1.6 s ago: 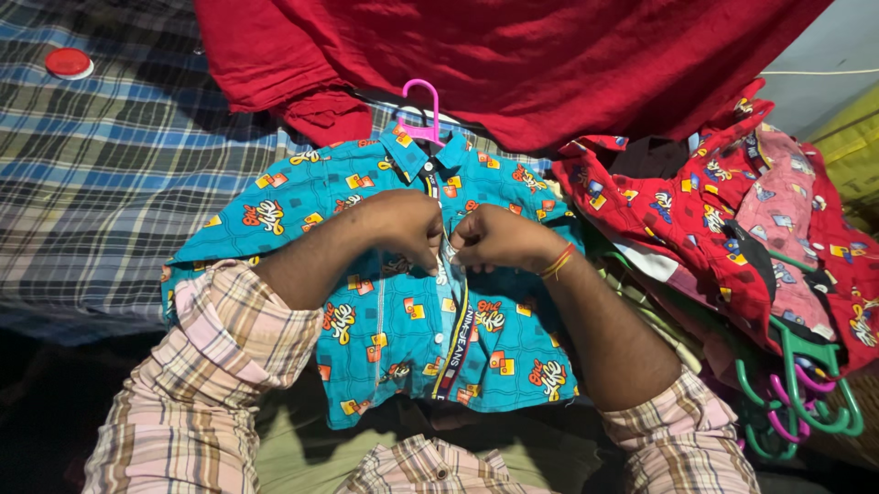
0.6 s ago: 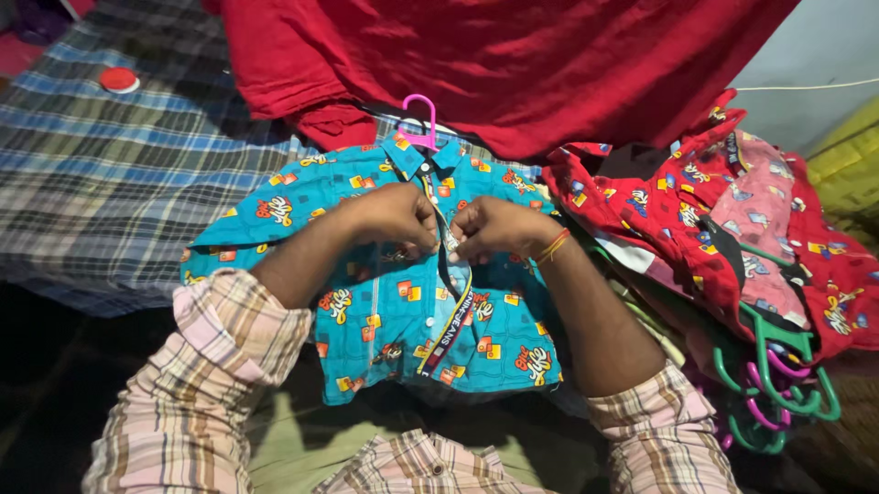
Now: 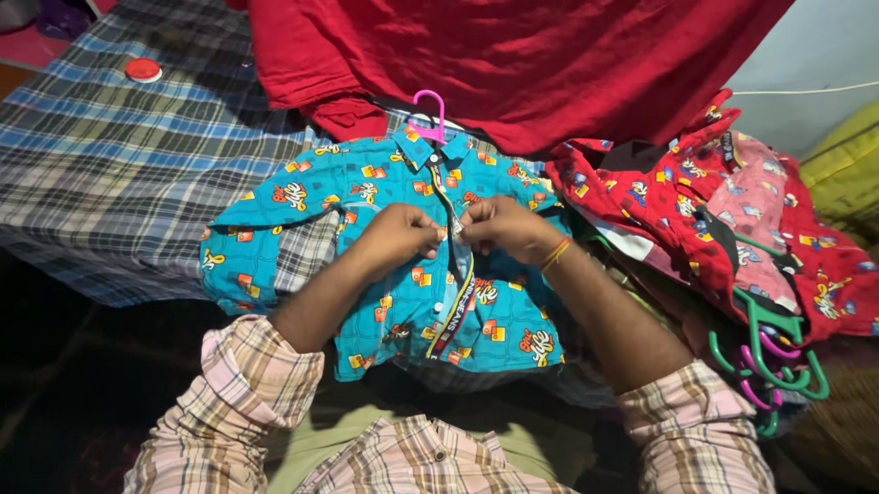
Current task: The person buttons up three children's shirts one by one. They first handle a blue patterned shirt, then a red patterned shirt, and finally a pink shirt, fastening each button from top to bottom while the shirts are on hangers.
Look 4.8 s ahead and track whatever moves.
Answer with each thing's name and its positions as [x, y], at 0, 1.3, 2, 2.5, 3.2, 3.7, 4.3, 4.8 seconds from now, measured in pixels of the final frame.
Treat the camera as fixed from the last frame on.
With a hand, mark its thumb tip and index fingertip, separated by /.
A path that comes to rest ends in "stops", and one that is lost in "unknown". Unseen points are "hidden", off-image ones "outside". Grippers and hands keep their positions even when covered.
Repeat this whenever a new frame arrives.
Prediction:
left hand: [442, 235]/[438, 241] [443, 234]/[443, 237] [439, 231]/[440, 235] [443, 229]/[441, 230] [442, 235]/[436, 216] [443, 229]/[432, 207] [443, 236]/[432, 212] [433, 219]/[427, 205]
right hand: [462, 237]/[462, 239] [455, 234]/[453, 240] [454, 233]/[450, 235] [445, 239]/[447, 241] [452, 234]/[449, 239] [447, 228]/[447, 235] [452, 236]/[449, 241] [444, 240]/[461, 257]

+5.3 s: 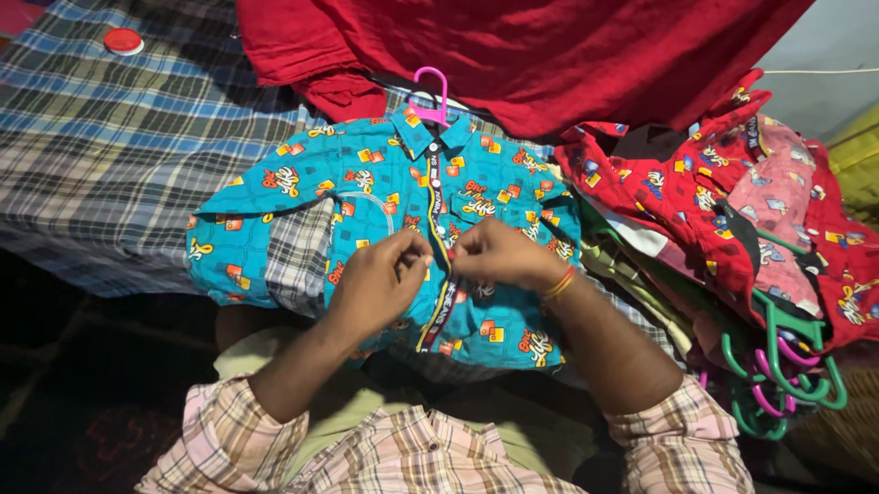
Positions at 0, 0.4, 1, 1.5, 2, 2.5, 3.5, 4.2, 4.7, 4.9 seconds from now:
left hand: [427, 263]/[424, 256] [449, 313]/[443, 288] [441, 304]/[437, 298] [444, 300]/[439, 296] [449, 299]/[443, 297] [449, 295]/[444, 300] stops
right hand: [449, 270]/[464, 277] [464, 266]/[490, 272] [436, 327]/[469, 300] [458, 300]/[456, 298] [462, 301]/[468, 303] [462, 293]/[465, 294] [461, 295]/[464, 298] stops

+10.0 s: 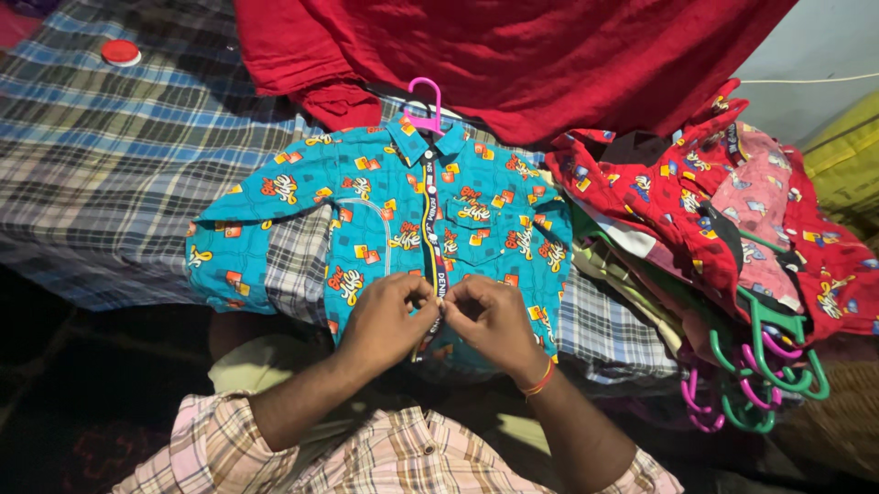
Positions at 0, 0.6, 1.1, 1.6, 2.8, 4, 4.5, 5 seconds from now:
red patterned shirt on green hanger: [725, 210] [725, 210] [725, 210] [725, 210] [725, 210] [762, 197] [753, 203] [730, 209]
left hand: [434, 304]/[427, 304] [437, 304]/[428, 303] [434, 319]/[417, 313] [366, 228]/[337, 189] [297, 139]/[279, 121] [466, 262]/[464, 235] [627, 286]/[607, 276] [642, 255]/[647, 253]
right hand: [447, 306]/[451, 304] [452, 301]/[449, 303] [454, 305]/[459, 303] [458, 309]/[458, 272] [604, 240]/[604, 218] [823, 288]/[821, 286] [745, 262]/[746, 260] [684, 280]/[686, 264]

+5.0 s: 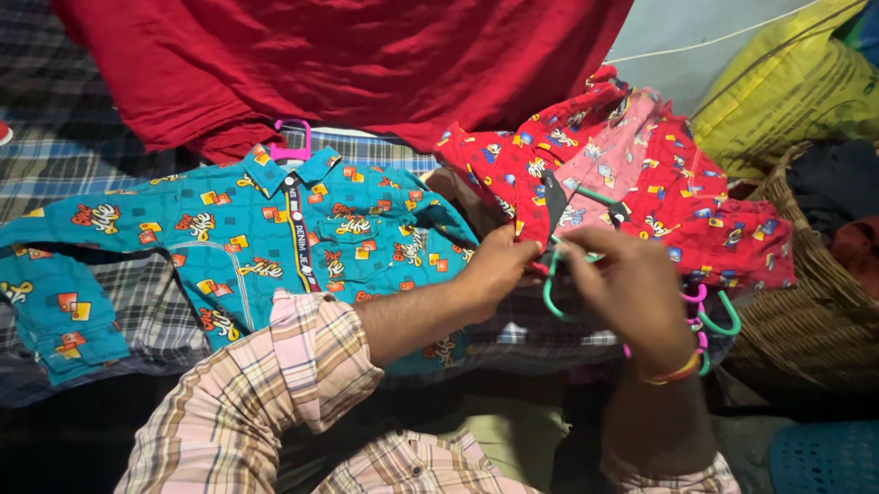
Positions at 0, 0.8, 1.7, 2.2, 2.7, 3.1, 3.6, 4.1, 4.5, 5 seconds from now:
red patterned shirt on green hanger: [611, 185] [608, 176] [449, 201] [412, 223] [402, 124] [388, 123] [341, 211] [341, 258] [346, 276] [345, 281]
left hand: [544, 239]/[552, 238] [536, 244]/[542, 239] [333, 183]/[343, 176] [299, 148]/[305, 102] [272, 156]/[254, 141] outside outside/[15, 70] [210, 163]/[195, 182] [235, 176]/[220, 178] [298, 169]/[262, 171]
right hand: [565, 250]/[567, 237] [629, 264]/[626, 236] [489, 174]/[476, 87] [383, 93]/[361, 76] unknown

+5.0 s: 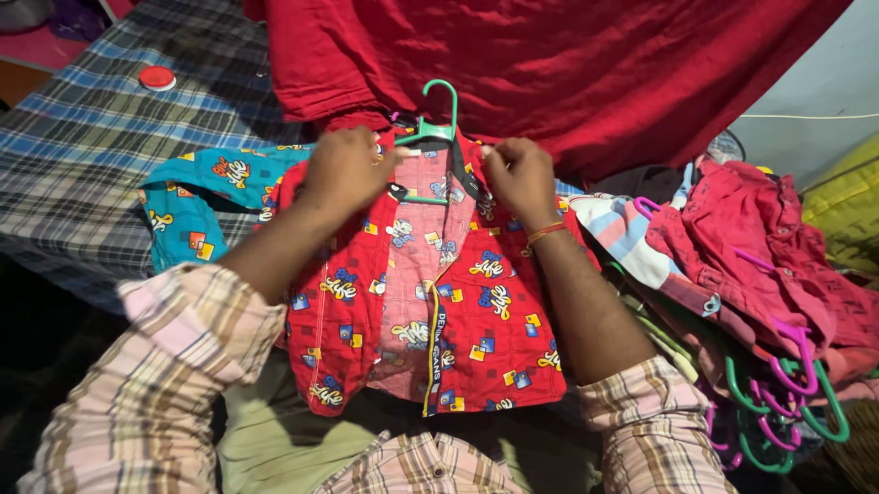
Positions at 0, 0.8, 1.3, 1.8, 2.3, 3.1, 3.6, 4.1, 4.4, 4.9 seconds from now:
red patterned shirt on green hanger: [419, 274] [423, 277] [422, 278] [425, 277] [418, 278] [417, 281] [422, 279] [430, 267] [433, 264] [437, 280]
left hand: [404, 155]/[368, 150] [385, 102]/[372, 109] [440, 115]/[405, 104] [415, 137]/[410, 131] [404, 96]/[402, 93] [424, 160]/[407, 165] [411, 273]/[376, 258] [410, 336]/[382, 348] [434, 366]/[395, 363] [432, 203]/[439, 190]
right hand: [483, 149]/[495, 153] [475, 147]/[486, 153] [506, 149]/[512, 153] [465, 139]/[475, 145] [438, 154]/[445, 148] [452, 161]/[455, 146] [456, 266]/[484, 265] [456, 340]/[471, 353] [464, 363]/[478, 370] [468, 197]/[485, 208]

